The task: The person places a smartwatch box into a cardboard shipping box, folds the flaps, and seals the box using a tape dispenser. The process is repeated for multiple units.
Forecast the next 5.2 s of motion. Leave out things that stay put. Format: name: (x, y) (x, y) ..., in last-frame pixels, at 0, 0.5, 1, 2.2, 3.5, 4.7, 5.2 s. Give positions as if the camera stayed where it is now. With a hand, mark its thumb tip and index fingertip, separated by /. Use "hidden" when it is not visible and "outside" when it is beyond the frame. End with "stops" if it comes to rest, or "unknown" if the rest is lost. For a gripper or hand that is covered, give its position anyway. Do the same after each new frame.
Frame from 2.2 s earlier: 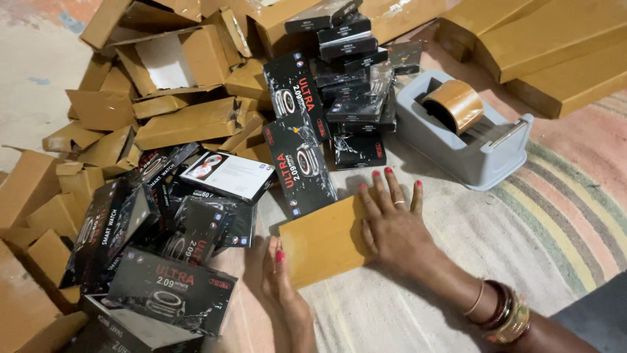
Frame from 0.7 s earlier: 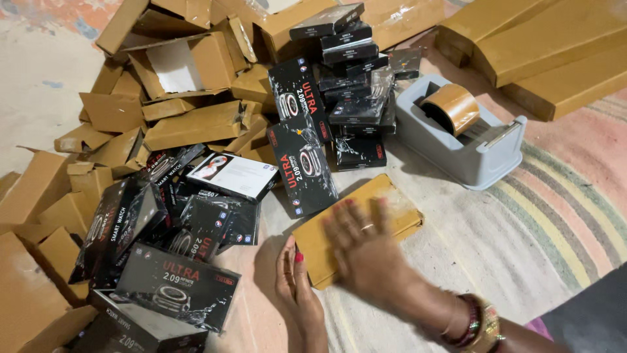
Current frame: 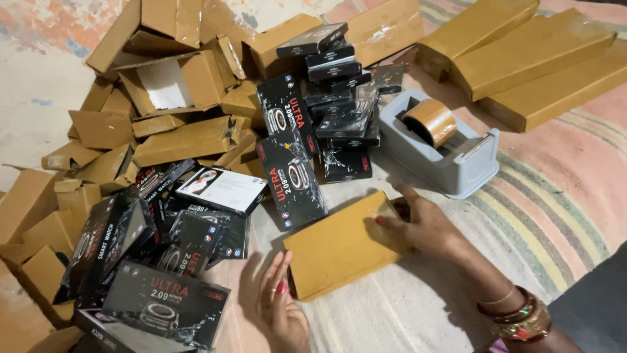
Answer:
sealed flat brown cardboard box: (345, 245) (503, 206) (571, 84) (520, 77) stops
black ULTRA smartwatch box: (292, 180) (292, 180) (292, 180) (288, 189) (297, 228) (294, 215) (289, 182)
left hand: (279, 285)/(275, 259) (257, 295)/(273, 268) (271, 285)/(284, 262) (285, 210)/(278, 206) (308, 224)/(269, 195) (308, 232)/(251, 207) (312, 228)/(299, 208)
right hand: (381, 220)/(396, 183) (541, 174)/(547, 135) (604, 54)/outside (421, 162)/(425, 130) (341, 206)/(325, 229) (332, 200)/(321, 208) (340, 207)/(323, 205)

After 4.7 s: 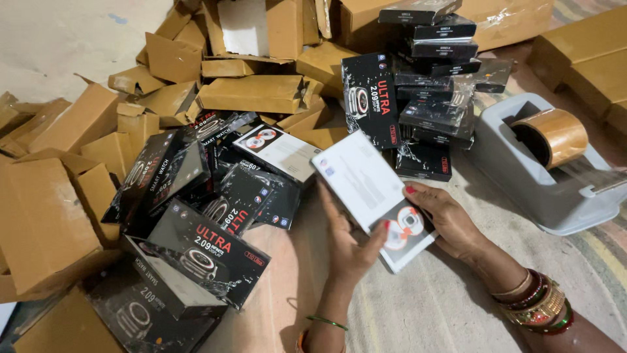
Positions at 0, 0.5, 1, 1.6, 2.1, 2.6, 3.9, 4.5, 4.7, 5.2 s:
black ULTRA smartwatch box: (374, 200) (379, 162) (391, 132) (466, 85) (444, 132) (453, 146) (435, 179) (491, 191) (500, 194) (498, 200)
open-ended flat brown cardboard box: (252, 94) (252, 94) (252, 94) (266, 87) (348, 258) (356, 263) (349, 267) stops
left hand: (383, 221)/(323, 178) (388, 218)/(374, 192) (324, 168)/(312, 163) (290, 108)/(289, 75) (397, 274)/(385, 239) (409, 240)/(399, 228) (422, 246)/(397, 216) (424, 244)/(407, 215) (425, 252)/(408, 220) (422, 255)/(404, 204)
right hand: (411, 192)/(393, 196) (425, 203)/(398, 194) (427, 192)/(414, 181) (473, 164)/(462, 155) (477, 170)/(481, 146) (502, 184)/(494, 148) (474, 173)/(482, 162) (545, 185)/(586, 160) (557, 189)/(587, 168) (552, 188)/(575, 164)

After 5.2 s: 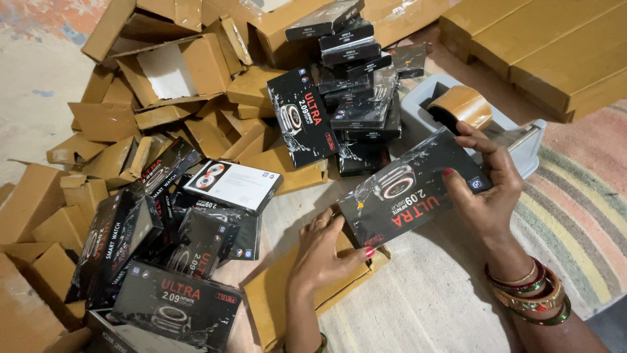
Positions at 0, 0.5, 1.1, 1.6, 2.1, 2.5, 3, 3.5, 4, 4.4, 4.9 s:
black ULTRA smartwatch box: (411, 190) (407, 197) (374, 214) (364, 222) (359, 237) (352, 243) (355, 245) (352, 251) (351, 255) hidden hidden
open-ended flat brown cardboard box: (310, 286) (308, 284) (305, 286) (304, 287) (301, 288) (300, 288) (303, 287) (302, 288) (302, 290) (304, 289) (320, 263)
left hand: (370, 255)/(347, 210) (382, 274)/(328, 207) (382, 274)/(330, 209) (380, 275)/(329, 211) (378, 274)/(336, 207) (372, 279)/(337, 218) (374, 274)/(338, 211) (373, 287)/(338, 219) (367, 288)/(339, 219) (375, 283)/(346, 242) (387, 263)/(353, 199)
right hand: (452, 169)/(462, 144) (445, 173)/(448, 156) (414, 187)/(413, 174) (395, 205)/(394, 171) (383, 242)/(359, 210) (373, 261)/(344, 214) (371, 246)/(354, 217) (377, 248)/(360, 222) (379, 243)/(368, 233) (371, 249)/(368, 220) (384, 202)/(387, 188)

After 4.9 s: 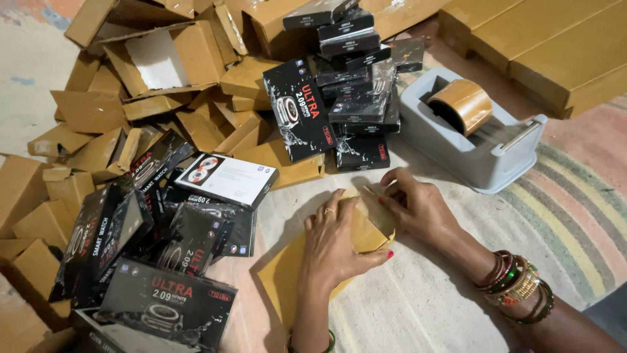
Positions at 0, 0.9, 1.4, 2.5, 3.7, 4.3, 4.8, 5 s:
open-ended flat brown cardboard box: (319, 259) (327, 247) (330, 245) (329, 245) (327, 247) stops
strip of clear tape: hidden hidden (502, 127) (517, 154) (384, 189) (375, 196) stops
left hand: (386, 259)/(353, 195) (370, 207)/(370, 178) (374, 199)/(374, 190) (370, 196)/(367, 186) (361, 198)/(363, 192) (367, 199)/(362, 190) (363, 199)/(364, 194) (364, 200)/(359, 196)
right hand: (384, 199)/(386, 184) (496, 144)/(520, 122) (511, 116)/(501, 114) (544, 161)/(538, 155) (397, 193)/(398, 182) (381, 208)/(395, 173) (383, 208)/(397, 168) (383, 210)/(396, 168)

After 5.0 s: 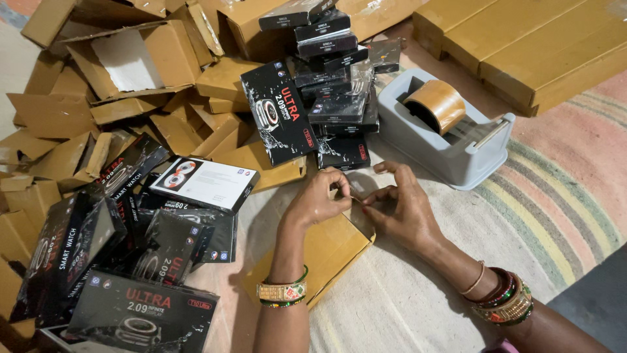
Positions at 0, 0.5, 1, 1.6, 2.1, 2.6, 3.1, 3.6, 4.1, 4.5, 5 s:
left hand: (348, 200)/(343, 196) (351, 188)/(354, 177) (347, 196)/(346, 186) (351, 200)/(347, 194) (349, 193)/(351, 181) (349, 189)/(353, 182) (352, 194)/(354, 185) (351, 194)/(356, 185) (352, 197)/(358, 176) (351, 201)/(357, 190) (354, 196)/(355, 193)
right hand: (367, 209)/(379, 167) (373, 203)/(387, 168) (367, 207)/(380, 170) (367, 204)/(382, 170) (368, 200)/(370, 193) (361, 199)/(364, 192) (358, 199)/(394, 152) (360, 225)/(355, 208) (361, 211)/(364, 195) (363, 205)/(362, 190) (379, 217)/(375, 199)

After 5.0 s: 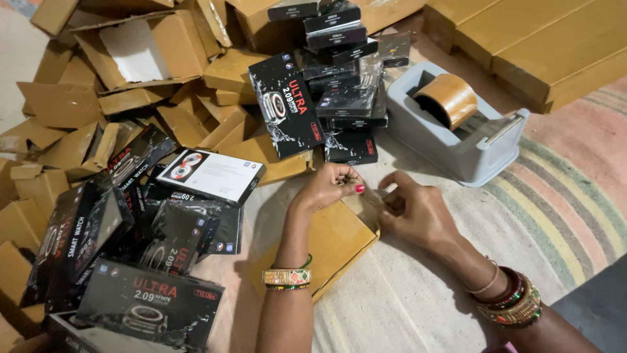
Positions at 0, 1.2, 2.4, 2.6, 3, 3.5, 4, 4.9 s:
left hand: (362, 190)/(364, 186) (361, 189)/(366, 187) (374, 225)/(330, 178) (390, 243)/(340, 183) (392, 251)/(347, 187) (389, 250)/(350, 187) (357, 208)/(347, 187) (390, 256)/(346, 181)
right hand: (388, 211)/(384, 193) (369, 196)/(381, 180) (404, 193)/(396, 185) (400, 196)/(394, 187) (386, 205)/(388, 192) (391, 213)/(392, 192) (389, 211)/(390, 198) (378, 214)/(375, 216)

